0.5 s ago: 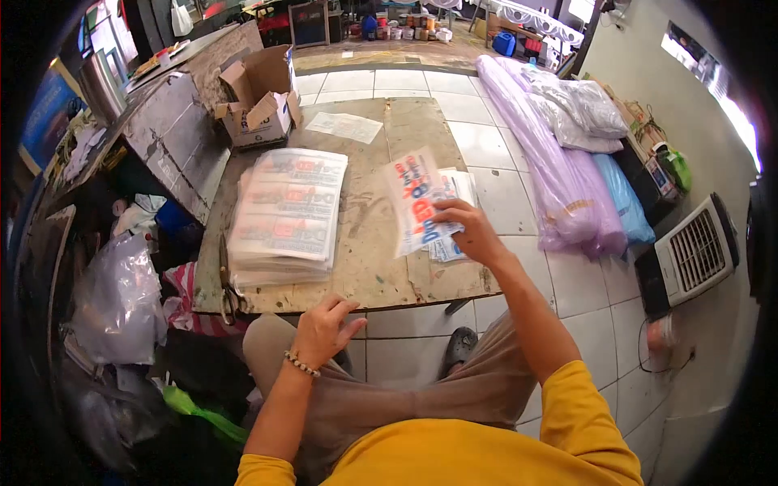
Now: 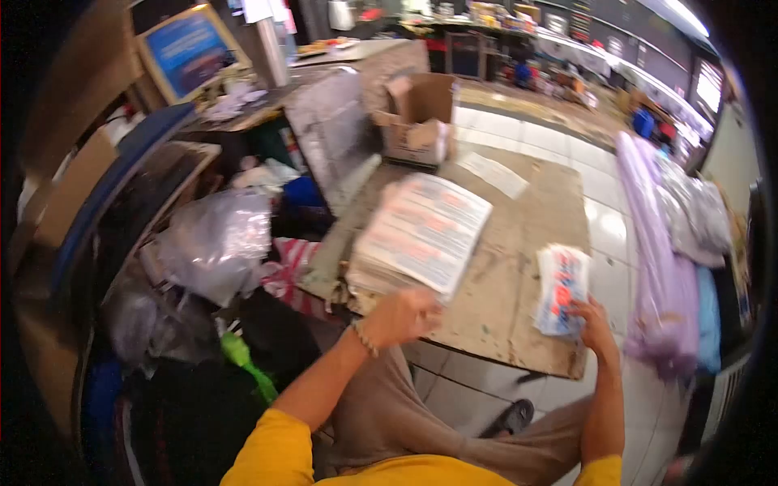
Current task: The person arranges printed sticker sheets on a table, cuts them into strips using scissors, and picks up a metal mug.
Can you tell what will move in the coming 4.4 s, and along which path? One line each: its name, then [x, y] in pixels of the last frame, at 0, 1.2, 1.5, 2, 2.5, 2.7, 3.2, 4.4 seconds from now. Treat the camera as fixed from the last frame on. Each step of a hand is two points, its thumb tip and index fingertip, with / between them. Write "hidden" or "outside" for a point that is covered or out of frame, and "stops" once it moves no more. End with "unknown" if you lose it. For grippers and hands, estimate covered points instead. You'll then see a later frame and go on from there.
metal mug with blue handle: [272, 51] [261, 54] [274, 42] [420, 109] [541, 298] [538, 320] [532, 305] [544, 312]
left hand: [438, 322]/[435, 310] [278, 56]/[246, 58] [282, 45]/[258, 52] [412, 138]/[402, 125] [510, 340]/[512, 279] [502, 359]/[510, 303] [490, 357]/[511, 306] [482, 356]/[504, 329]
right hand: [579, 324]/[567, 314] [490, 315]/[495, 314] [494, 317]/[500, 320] [499, 318]/[501, 316] [532, 341]/[553, 299] [535, 356]/[550, 333] [539, 336]/[547, 322] [582, 315]/[571, 333]

